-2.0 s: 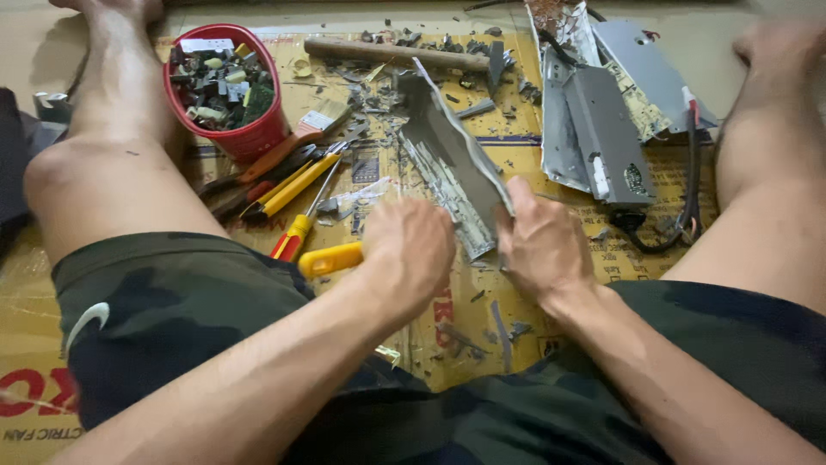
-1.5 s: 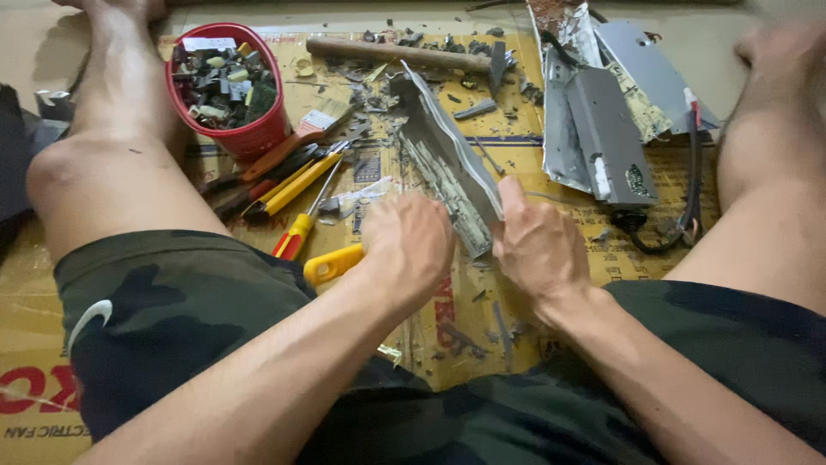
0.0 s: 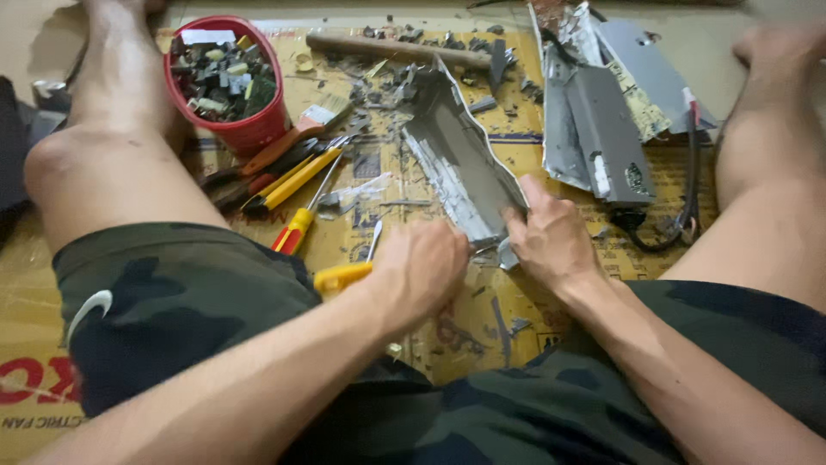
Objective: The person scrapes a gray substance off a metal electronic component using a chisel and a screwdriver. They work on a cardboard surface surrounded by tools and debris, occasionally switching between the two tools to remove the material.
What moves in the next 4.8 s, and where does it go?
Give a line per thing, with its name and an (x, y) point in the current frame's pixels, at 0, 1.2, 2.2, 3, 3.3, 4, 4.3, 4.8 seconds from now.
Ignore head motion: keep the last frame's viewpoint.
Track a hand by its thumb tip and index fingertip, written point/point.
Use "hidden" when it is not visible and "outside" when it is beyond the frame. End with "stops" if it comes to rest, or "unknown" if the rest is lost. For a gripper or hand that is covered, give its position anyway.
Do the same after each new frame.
bent gray metal casing: (462, 160) (477, 192) (462, 170) stops
yellow-handled scraping knife: (385, 265) (360, 198) (356, 229) (338, 209) (337, 200) (348, 192) (349, 194) (339, 194)
left hand: (439, 260)/(435, 276) (410, 199)/(396, 213) (416, 219)/(399, 236) (400, 209)/(382, 217) (409, 192)/(383, 205) (400, 190)/(389, 199) (400, 186)/(392, 198) (392, 185)/(380, 198)
right hand: (506, 219)/(514, 214) (528, 248)/(537, 238) (507, 224)/(515, 213) (511, 232)/(519, 221) (512, 233)/(516, 233) (506, 233)/(514, 220) stops

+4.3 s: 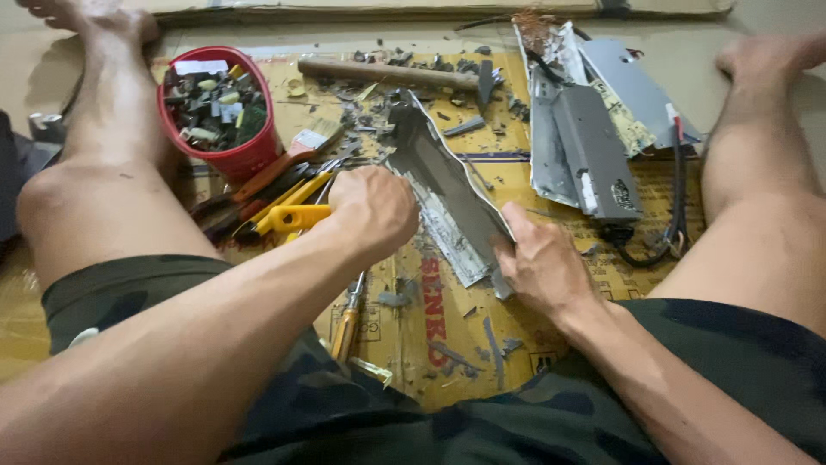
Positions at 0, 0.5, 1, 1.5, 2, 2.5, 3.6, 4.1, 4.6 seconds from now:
yellow-handled scraping knife: (342, 213) (332, 214) (352, 227) (342, 224) (336, 233) (326, 220) (345, 247) (360, 260) (327, 239)
left hand: (393, 204)/(385, 216) (385, 204)/(373, 217) (405, 220)/(394, 234) (392, 217)/(383, 231) (393, 218)/(375, 234) (384, 202)/(371, 217) (411, 208)/(390, 220) (420, 243)/(413, 253) (392, 226)/(373, 237)

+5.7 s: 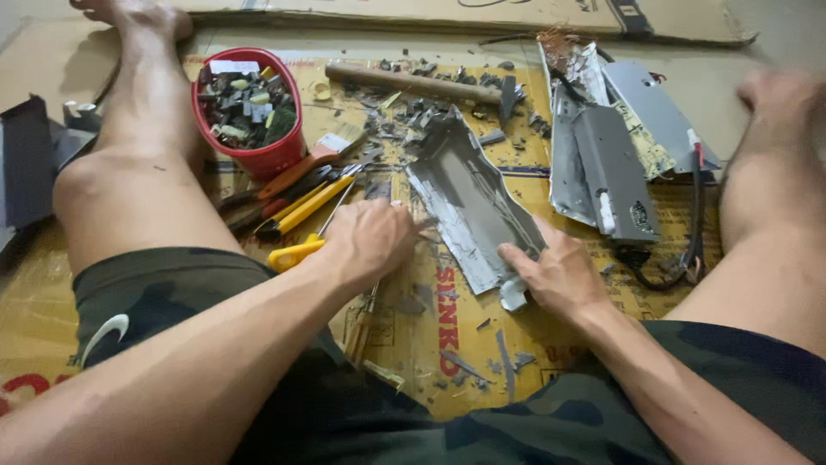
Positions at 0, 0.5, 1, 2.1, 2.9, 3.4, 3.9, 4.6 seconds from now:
bent gray metal casing: (471, 204) (473, 206) (471, 207) (471, 202) (486, 192) (507, 187) (502, 193) (487, 208)
yellow-handled scraping knife: (348, 242) (347, 241) (352, 249) (357, 262) (353, 259) (368, 246) stops
orange-handled paintbrush: (316, 159) (316, 159) (316, 159) (316, 159) (316, 159) (316, 159) (318, 163) (483, 235)
left hand: (400, 227)/(388, 242) (414, 225)/(392, 235) (404, 236)/(393, 247) (425, 246)/(401, 262) (414, 247)/(405, 261) (325, 205)/(317, 191) (325, 192)/(296, 188) (500, 221)/(494, 233)
right hand: (497, 256)/(518, 238) (500, 252)/(521, 237) (503, 246)/(524, 235) (510, 238)/(529, 233) (518, 233)/(535, 233) (528, 223)/(542, 226) (541, 233)/(552, 236) (532, 251)/(547, 253)

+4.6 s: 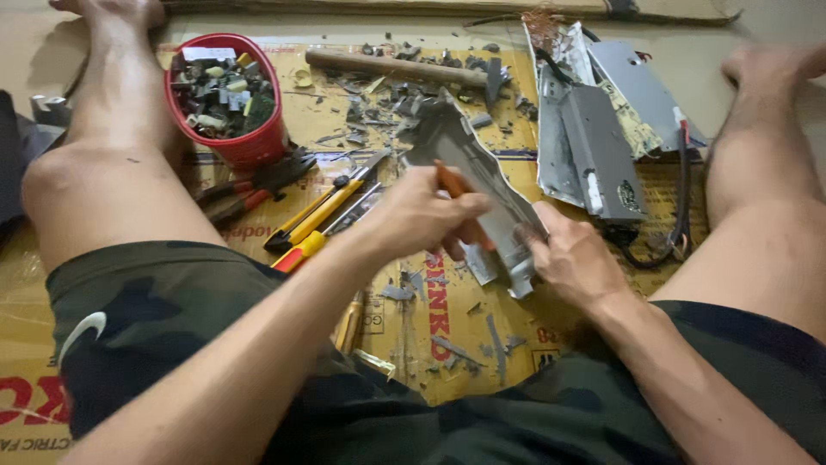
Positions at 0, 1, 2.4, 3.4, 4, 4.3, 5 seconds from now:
orange-handled paintbrush: (470, 217) (451, 208) (415, 134) (271, 139) (290, 190) stops
left hand: (487, 202)/(481, 215) (457, 179)/(458, 199) (441, 134)/(445, 134) (367, 214)/(349, 205) (359, 235)/(346, 233) (336, 227)/(322, 219) (333, 201)/(332, 195)
right hand: (522, 233)/(536, 235) (516, 237)/(536, 241) (490, 264)/(508, 264) (540, 211)/(545, 220) (506, 242)/(540, 243) (528, 241)/(536, 227) (522, 228)/(533, 220)

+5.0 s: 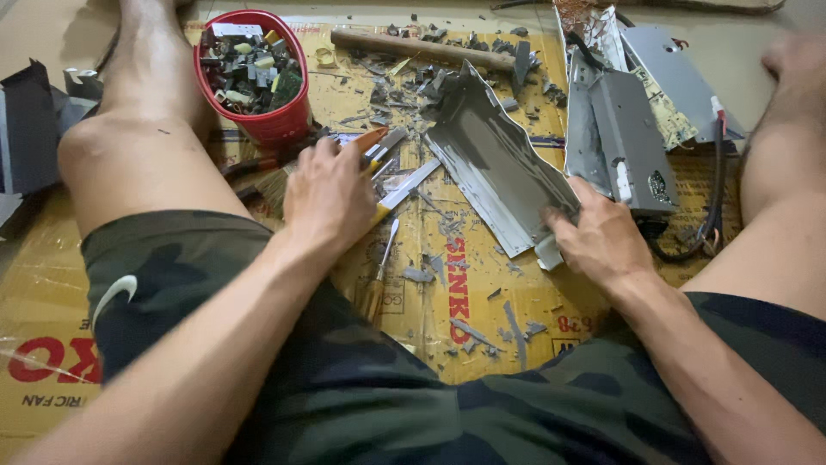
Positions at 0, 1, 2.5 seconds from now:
bent gray metal casing: (499, 165) (511, 177) (506, 184)
yellow and black box cutter: (356, 177) hidden (407, 246)
left hand: (356, 180)/(355, 174) (407, 94)/(408, 99) (457, 222)/(454, 250)
right hand: (547, 215)/(558, 207) (566, 220)/(571, 220) (562, 235)/(578, 233)

